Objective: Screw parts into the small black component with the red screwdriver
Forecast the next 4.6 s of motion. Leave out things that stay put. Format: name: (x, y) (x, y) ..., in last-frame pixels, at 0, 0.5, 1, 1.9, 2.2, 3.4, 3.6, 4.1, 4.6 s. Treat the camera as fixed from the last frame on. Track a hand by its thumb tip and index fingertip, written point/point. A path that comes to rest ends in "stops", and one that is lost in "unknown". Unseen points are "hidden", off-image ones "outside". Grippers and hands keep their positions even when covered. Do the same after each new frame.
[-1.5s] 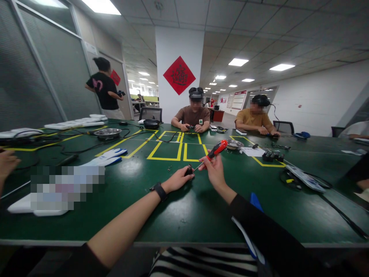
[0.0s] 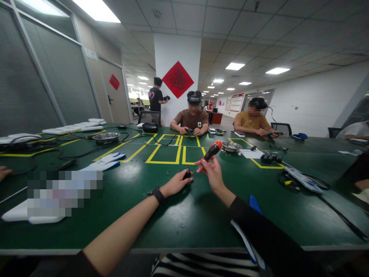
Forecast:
right hand: (204, 161)/(205, 159) (206, 161)/(206, 156) (205, 161)/(204, 157) (205, 161)/(204, 157) (203, 161)/(204, 157) (206, 160)/(209, 150) (206, 160)/(210, 150) (203, 162)/(204, 159) (206, 160)/(205, 156)

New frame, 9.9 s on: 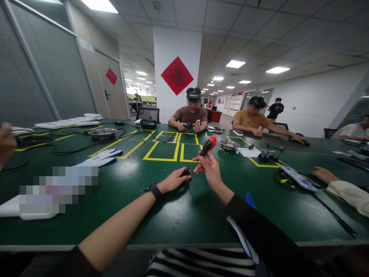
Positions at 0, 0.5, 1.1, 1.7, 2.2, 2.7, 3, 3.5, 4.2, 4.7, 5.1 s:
red and black screwdriver: (205, 150) (205, 150) (208, 154) (206, 152) (209, 154) (208, 154) (209, 154) (213, 157) (211, 155) stops

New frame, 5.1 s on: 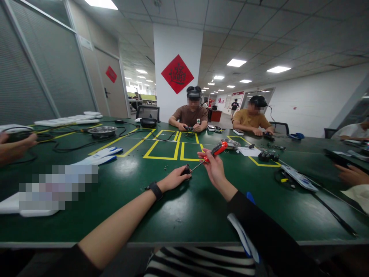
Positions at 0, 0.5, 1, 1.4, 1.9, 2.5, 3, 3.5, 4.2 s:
red and black screwdriver: (212, 153) (215, 159) (214, 159) (216, 158) (218, 158) (212, 159) (207, 161) (199, 162) (192, 165)
left hand: (191, 175)/(193, 174) (190, 176)/(193, 172) (190, 176)/(193, 172) (189, 180)/(192, 171) (176, 159)/(180, 159) (155, 160)/(159, 162) (162, 162)/(166, 166) (163, 161)/(166, 162) (164, 162)/(165, 162)
right hand: (209, 153)/(205, 150) (221, 152)/(215, 158) (220, 152)/(213, 159) (218, 153)/(211, 156) (210, 156)/(209, 152) (213, 155)/(208, 157) (210, 157)/(204, 161) (202, 161)/(203, 163) (195, 165)/(194, 164)

